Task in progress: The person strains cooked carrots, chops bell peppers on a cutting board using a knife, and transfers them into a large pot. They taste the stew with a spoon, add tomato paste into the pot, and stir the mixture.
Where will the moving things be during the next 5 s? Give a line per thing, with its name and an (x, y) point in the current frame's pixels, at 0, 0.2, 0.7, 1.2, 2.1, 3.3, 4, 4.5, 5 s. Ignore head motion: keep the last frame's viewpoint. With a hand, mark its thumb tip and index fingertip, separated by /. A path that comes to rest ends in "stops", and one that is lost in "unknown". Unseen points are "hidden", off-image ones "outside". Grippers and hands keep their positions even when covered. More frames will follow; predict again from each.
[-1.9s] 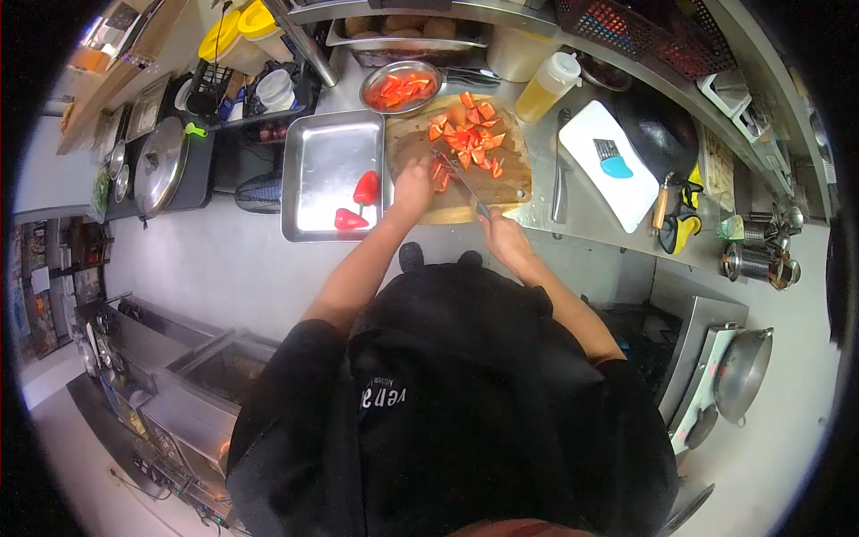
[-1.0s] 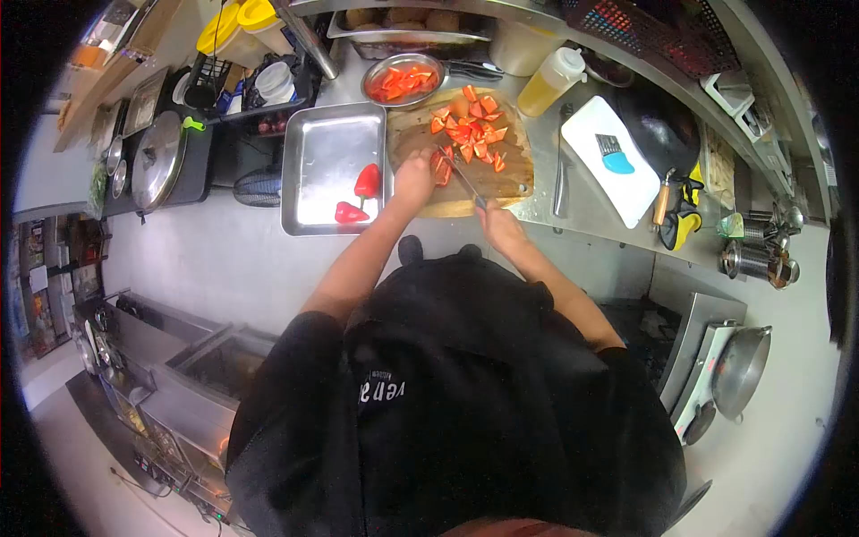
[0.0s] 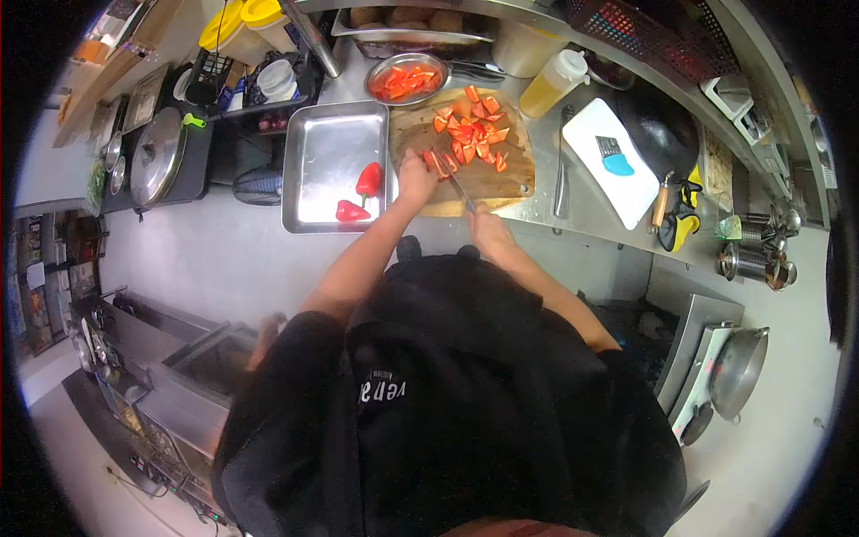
kitchen knife: (458, 187) (455, 179) (474, 176) (465, 185) (458, 184) (489, 170) (492, 189) (493, 194) (502, 196)
left hand: (432, 163)/(420, 159) (430, 161)/(420, 157) (418, 161)/(417, 153) (415, 159)/(419, 157) (418, 160)/(415, 159) (429, 164)/(419, 150) (439, 157)/(437, 150) (420, 92)/(408, 80) (428, 161)/(426, 153)
right hand: (469, 213)/(480, 217) (468, 202)/(478, 205) (491, 204)/(503, 208) (483, 211)/(497, 209) (477, 208)/(490, 208) (503, 202)/(512, 208) (511, 222)/(521, 226) (514, 228)/(523, 231) (521, 234)/(527, 237)

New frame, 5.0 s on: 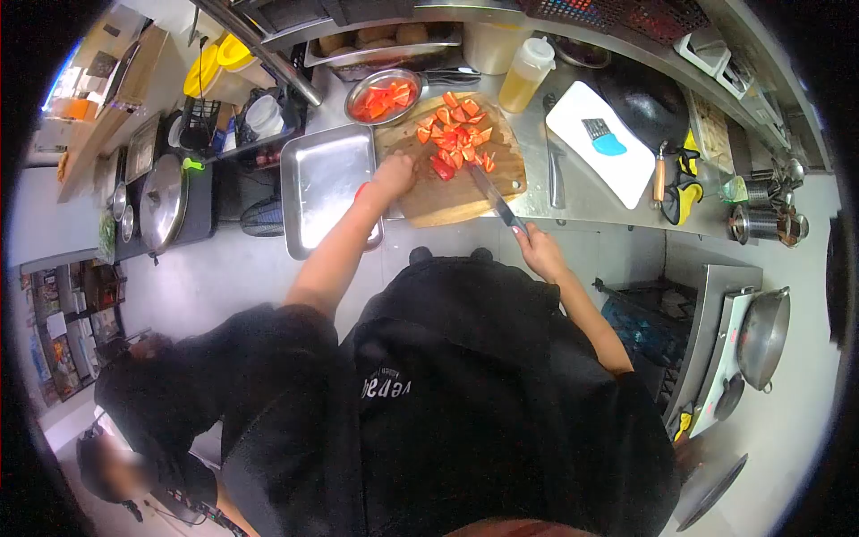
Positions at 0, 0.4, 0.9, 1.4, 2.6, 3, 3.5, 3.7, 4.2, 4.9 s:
kitchen knife: (493, 196) (495, 196) (466, 190) (454, 182) (455, 187) (492, 154) (467, 210) (461, 196) (467, 193) (464, 179)
red bell pepper section: (442, 168) (443, 161) (420, 169) (419, 168) (417, 169) hidden hidden hidden hidden hidden
left hand: (417, 173)/(414, 166) (455, 182)/(452, 163) (412, 170)/(408, 166) (413, 168)/(411, 162) (413, 166)/(410, 160) (428, 167)/(423, 155) (393, 108)/(387, 102) (359, 125)/(350, 117) (353, 205)/(345, 191) (344, 233)/(327, 218)
right hand: (516, 231)/(525, 233) (518, 231)/(525, 234) (487, 215)/(498, 217) (476, 206)/(489, 205) (472, 205)/(484, 203) (509, 187)/(520, 193) (491, 226)/(501, 223) (475, 209)/(487, 208) (493, 215)/(503, 210) (489, 200)/(501, 199)

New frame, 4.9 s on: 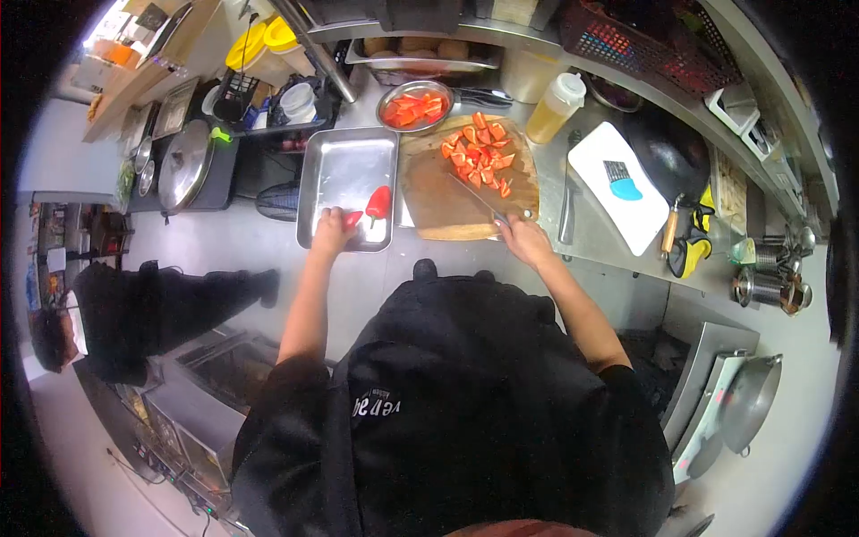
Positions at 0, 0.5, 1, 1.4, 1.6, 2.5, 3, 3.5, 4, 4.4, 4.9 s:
kitchen knife: (479, 200) (478, 198) (407, 8) (510, 119) (543, 168) (486, 256) (468, 214) stops
wooden cutting board: (470, 177) (470, 177) (467, 182) (457, 185) (478, 205) (484, 212) (485, 210) stops
pile of chopped red pepper: (479, 153) (479, 153) (489, 159) (475, 158) (487, 173) (502, 187) stops
left hand: (354, 231)/(340, 213) (353, 225)/(341, 210) (440, 257)/(439, 255) (438, 228)/(439, 231) (453, 254)/(454, 248) (438, 253)/(445, 242) (437, 243)/(442, 240) (435, 241)/(438, 239) (437, 234)/(439, 233) stops
right hand: (499, 224)/(511, 225) (497, 213)/(501, 206) (523, 121)/(527, 88) (537, 92)/(547, 69) (565, 190)/(572, 168) (496, 278)/(508, 269) (508, 218)/(512, 214) (506, 172)/(507, 158) (494, 153)/(494, 156) (484, 138)/(480, 132) (472, 121)/(485, 119)

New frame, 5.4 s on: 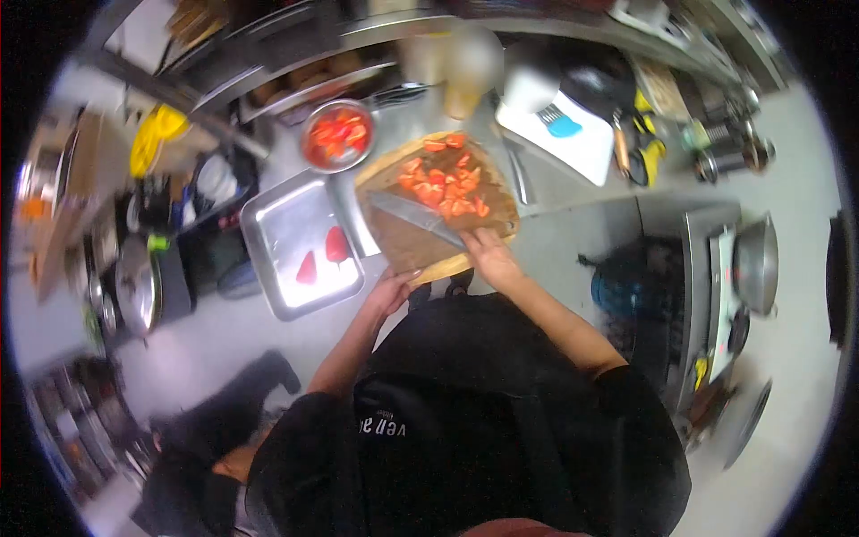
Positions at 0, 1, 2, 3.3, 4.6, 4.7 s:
kitchen knife: (419, 216) (695, 359) (757, 431) (651, 282) hidden hidden
wooden cutting board: (438, 208) (711, 372) (767, 419) (674, 316) (598, 268) (598, 268)
pile of chopped red pepper: (444, 184) (725, 365) (768, 438) hidden hidden hidden
left hand: (415, 271)/(414, 255) (690, 362)/(690, 349) (772, 402)/(769, 401) (628, 362)/(622, 333) (600, 323)/(592, 308) (613, 330)/(609, 314)
right hand: (470, 258)/(465, 234) (695, 414)/(704, 410) (753, 441)/(749, 445) (680, 350)/(690, 335) (694, 463)/(691, 464) (694, 459)/(689, 461)

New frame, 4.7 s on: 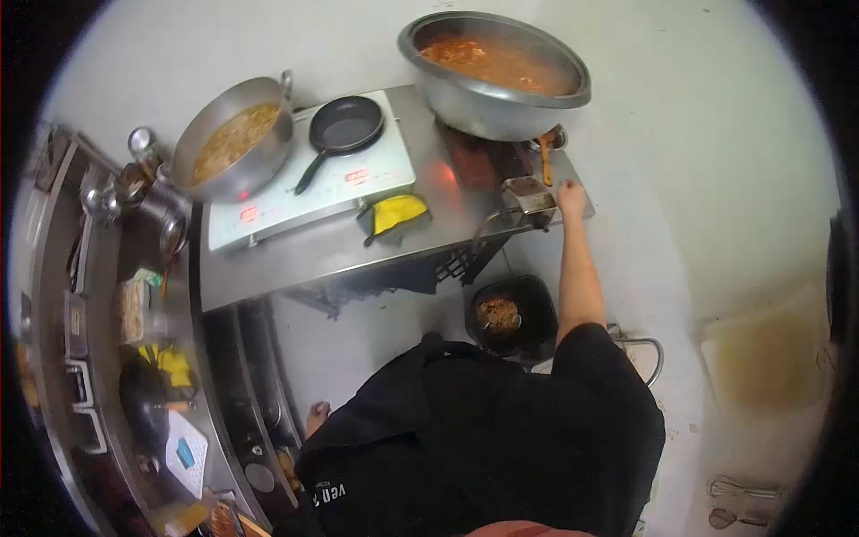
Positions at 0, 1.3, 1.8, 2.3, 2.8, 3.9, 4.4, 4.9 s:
wooden spoon: (545, 158) (538, 40) (528, 46) (534, 18) (570, 64) (523, 10) (549, 50) (558, 84)
left hand: (329, 406)/(318, 401) (345, 310)/(340, 317) (353, 325)/(352, 328) (355, 323)/(355, 324) (359, 330)/(355, 336) (450, 67)/(437, 15) (458, 61)/(428, 17) (400, 85)/(382, 52)
right hand: (562, 179)/(565, 183) (559, 42)/(565, 44) (543, 47)/(551, 48) (552, 14)/(560, 14) (587, 61)/(596, 57) (541, 5)/(546, 2) (563, 44)/(571, 44) (579, 77)/(591, 75)

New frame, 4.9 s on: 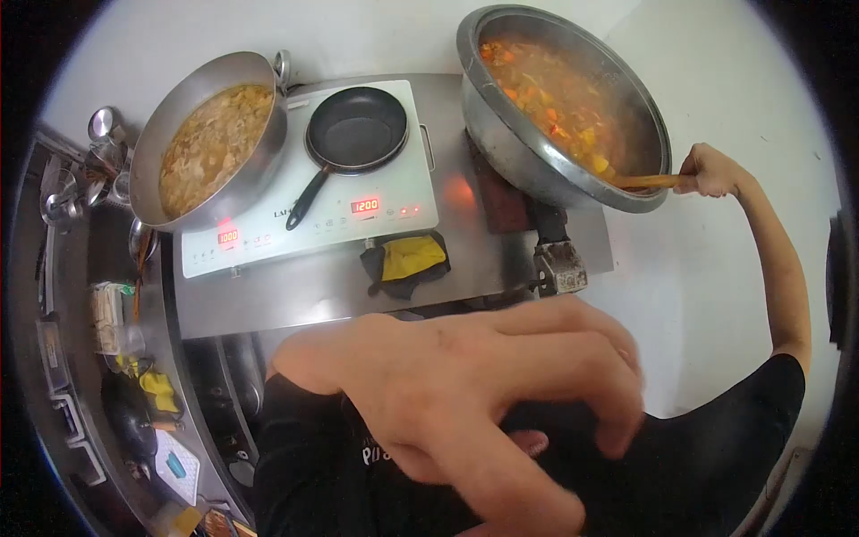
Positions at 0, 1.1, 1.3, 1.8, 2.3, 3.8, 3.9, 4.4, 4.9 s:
wooden spoon: (652, 181) (620, 69) (613, 87) (632, 98) (549, 43) (622, 140) (605, 119) (637, 49) (648, 111)
left hand: (563, 425)/(590, 479) (289, 297)/(290, 291) (303, 294)/(303, 286) (491, 384)/(545, 434) (644, 459)/(675, 508) (333, 274)/(335, 270) (336, 276)/(338, 273) (338, 274)/(340, 271) (346, 277)/(347, 275)
right hand: (681, 189)/(693, 191) (648, 70)/(648, 71) (641, 89)/(642, 92) (690, 105)/(683, 102) (582, 43)/(575, 39) (620, 133)/(628, 152) (603, 117)/(614, 135) (664, 57)/(669, 60) (656, 116)/(678, 119)

